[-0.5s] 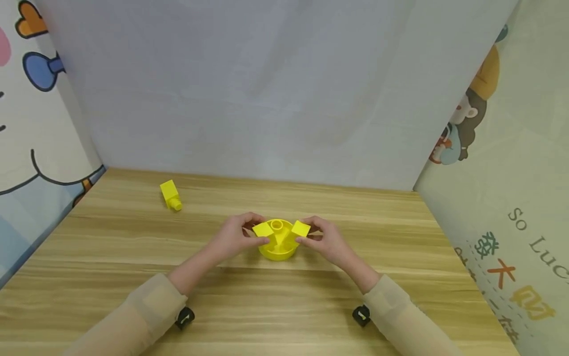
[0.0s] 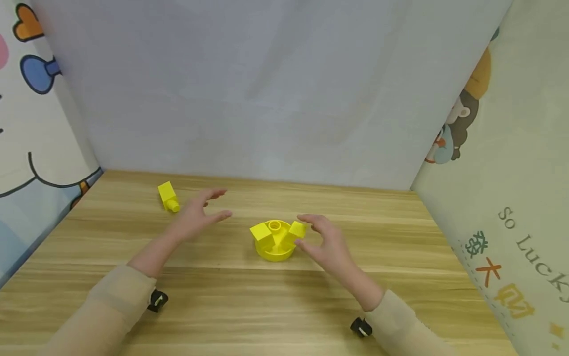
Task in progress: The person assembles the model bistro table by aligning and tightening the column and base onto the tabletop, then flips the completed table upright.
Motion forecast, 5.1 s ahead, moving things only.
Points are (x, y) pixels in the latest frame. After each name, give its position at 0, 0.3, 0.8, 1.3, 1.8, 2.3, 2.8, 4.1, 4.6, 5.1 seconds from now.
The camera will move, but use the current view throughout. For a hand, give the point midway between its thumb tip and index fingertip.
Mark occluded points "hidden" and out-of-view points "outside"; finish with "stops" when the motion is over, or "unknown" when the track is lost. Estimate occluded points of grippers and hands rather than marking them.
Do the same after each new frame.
yellow square screw-in leg: (262, 235) (262, 235) (262, 235) (264, 235) (269, 243) (286, 245) (297, 247) (303, 237) (304, 233) (305, 230)
yellow square screw-in leg: (168, 197) (168, 197) (168, 195) (169, 195) (169, 197) (172, 199) (181, 201) (262, 214) (277, 220) (284, 225)
yellow square screw-in leg: (296, 232) (296, 232) (296, 232) (302, 229) (301, 225) (298, 219) (297, 218) (289, 213) (289, 209) (286, 205)
left hand: (230, 199) (205, 189) (180, 184) (171, 185) (168, 189) (172, 190) (184, 190) (260, 210) (274, 218) (281, 222)
right hand: (292, 227) (279, 230) (259, 230) (259, 231) (266, 238) (282, 241) (294, 241) (299, 229) (299, 227) (300, 224)

